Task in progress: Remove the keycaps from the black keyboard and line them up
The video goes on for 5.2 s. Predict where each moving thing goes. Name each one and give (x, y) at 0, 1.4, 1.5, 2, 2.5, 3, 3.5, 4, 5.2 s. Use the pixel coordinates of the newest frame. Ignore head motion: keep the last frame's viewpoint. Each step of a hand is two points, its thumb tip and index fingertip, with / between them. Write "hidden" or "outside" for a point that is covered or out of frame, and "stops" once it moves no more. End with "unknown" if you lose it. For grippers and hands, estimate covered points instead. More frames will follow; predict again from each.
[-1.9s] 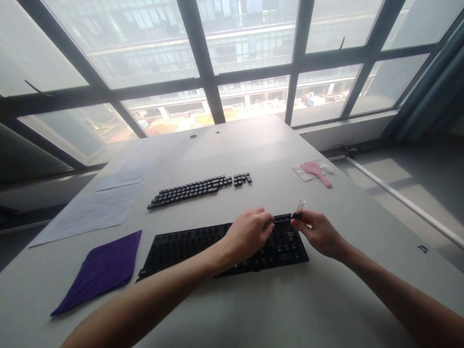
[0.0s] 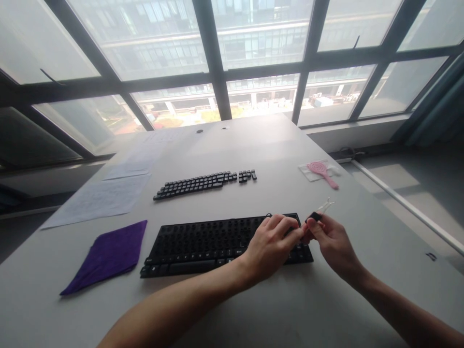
wire keycap puller with black handle: (315, 217) (316, 217) (316, 218) (317, 218) (318, 218) (296, 242) (292, 238) (226, 229) (190, 235)
small black keycap: (303, 235) (250, 185) stops
left hand: (298, 239)/(305, 234) (251, 188)/(252, 186) (251, 186)/(251, 185) (251, 180)/(250, 179) (251, 179)/(250, 175) (191, 205)/(192, 207) (160, 253)/(170, 247) (163, 282)/(168, 274) (161, 274)/(169, 267)
right hand: (308, 220)/(306, 229) (310, 216)/(306, 231) (309, 217)/(306, 231) (309, 218)/(306, 231) (311, 219)/(307, 231) (290, 247)/(285, 254) (286, 246)/(283, 251) (218, 238)/(225, 242) (181, 240)/(189, 251)

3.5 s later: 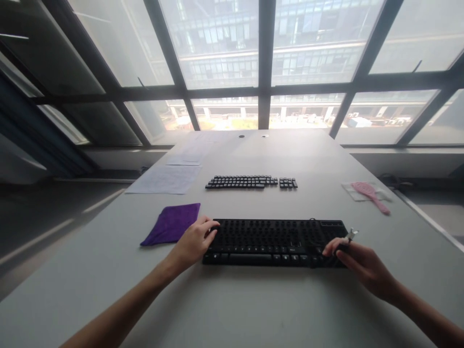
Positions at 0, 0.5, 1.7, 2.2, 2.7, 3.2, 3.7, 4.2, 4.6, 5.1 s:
wire keycap puller with black handle: (344, 246) (282, 221) (245, 220) stops
wide black keycap: hidden hidden (221, 247) (220, 247) (222, 245) (200, 194) (209, 192) stops
left hand: (217, 230)/(222, 227) (221, 253)/(224, 248) (220, 246)/(225, 243) (217, 253)/(222, 250) (219, 250)/(225, 242) (198, 197)/(201, 193) (208, 193)/(207, 194) (207, 191)/(207, 192) (217, 227)/(218, 229) (217, 254)/(219, 256)
right hand: (338, 251)/(332, 256) (276, 227)/(278, 233) (239, 222)/(242, 233) stops

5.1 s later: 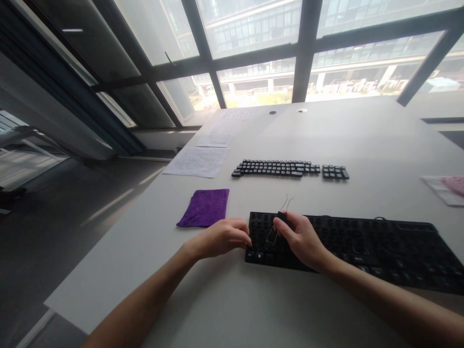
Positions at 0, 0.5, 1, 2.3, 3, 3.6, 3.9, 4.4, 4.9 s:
wire keycap puller with black handle: (281, 217) (280, 218) (264, 222) (258, 247) (256, 251) (253, 253) (251, 249) (255, 228) (313, 212)
left hand: (249, 248)/(251, 250) (251, 249)/(251, 254) (250, 245)/(251, 253) (248, 246)/(253, 248) (253, 252)/(249, 249) (253, 247)/(251, 250) (254, 248)/(249, 251) (253, 244)/(252, 241) (267, 249)/(267, 243)
right hand: (275, 220)/(279, 231) (274, 220)/(279, 232) (265, 231)/(265, 236) (267, 249)/(263, 252) (267, 249)/(263, 253) (268, 250)/(262, 251) (264, 246)/(262, 251) (255, 234)/(263, 243) (300, 213)/(291, 220)

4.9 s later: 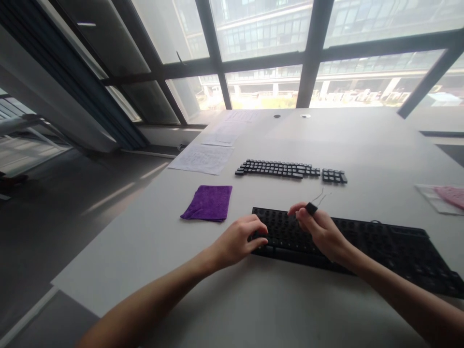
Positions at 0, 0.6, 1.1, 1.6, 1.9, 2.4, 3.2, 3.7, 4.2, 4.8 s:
wire keycap puller with black handle: (311, 209) (298, 216) (295, 218) (276, 216) (270, 223) (275, 232) (286, 217) (293, 210) stops
small black keycap: hidden hidden hidden hidden hidden hidden (272, 232) (262, 202) (248, 174) (240, 171)
left hand: (267, 242)/(267, 237) (268, 244)/(270, 241) (267, 242)/(271, 239) (268, 245)/(267, 232) (269, 247)/(268, 234) (270, 244)/(270, 241) (269, 235)/(275, 233) (261, 204)/(262, 203) (248, 177)/(249, 176) (243, 170)/(243, 169)
right hand: (300, 210)/(291, 216) (288, 216)/(290, 225) (285, 219)/(288, 227) (269, 222)/(270, 226) (265, 230)/(268, 234) (269, 235)/(270, 242) (277, 220)/(277, 226) (284, 209)/(283, 218) (281, 211)/(281, 221) (284, 210)/(283, 217)

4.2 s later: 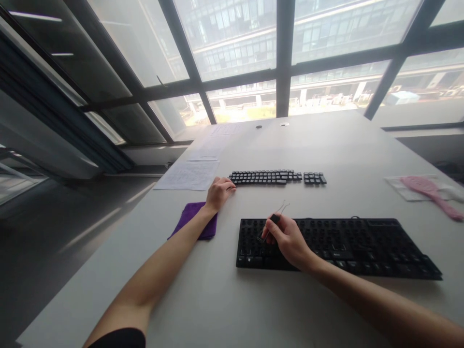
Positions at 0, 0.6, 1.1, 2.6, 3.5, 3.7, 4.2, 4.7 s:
wire keycap puller with black handle: (274, 219) (277, 218) (269, 228) (273, 234) (276, 220) stops
small black keycap: (233, 187) (225, 185) (222, 189) stops
small black keycap: hidden hidden hidden hidden (252, 221) (236, 187) (233, 187) (230, 185)
left hand: (235, 190)/(235, 189) (229, 184)/(229, 182) (256, 245)/(262, 245) (265, 251)/(266, 243) (254, 222)/(253, 218) (239, 190)/(238, 186) (237, 189)/(238, 186) (237, 187)/(235, 182)
right hand: (265, 220)/(267, 231) (268, 219)/(269, 226) (263, 232)/(264, 238) (265, 239)/(264, 244) (269, 223)/(270, 236) stops

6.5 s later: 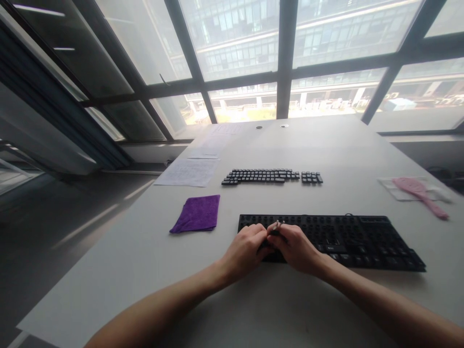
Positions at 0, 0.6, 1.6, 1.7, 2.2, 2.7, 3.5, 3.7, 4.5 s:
wire keycap puller with black handle: (275, 231) (273, 229) (284, 212) (283, 212) (283, 212) (288, 210) (277, 227) (276, 229) (285, 229)
small black keycap: hidden (263, 235) (242, 186) (242, 186) (237, 182) stops
left hand: (272, 247)/(270, 244) (270, 243)/(268, 232) (244, 187)/(243, 186) (244, 187)/(243, 185) (241, 184)/(240, 182) (241, 181)/(240, 176) (268, 231)/(273, 235) (268, 233)/(272, 238) (278, 246)/(279, 246)
right hand: (270, 235)/(269, 241) (270, 232)/(269, 237) (276, 213)/(277, 221) (276, 213)/(277, 221) (275, 214)/(277, 222) (281, 211)/(281, 221) (273, 231)/(279, 239) (273, 235)/(278, 243) (278, 235)/(280, 240)

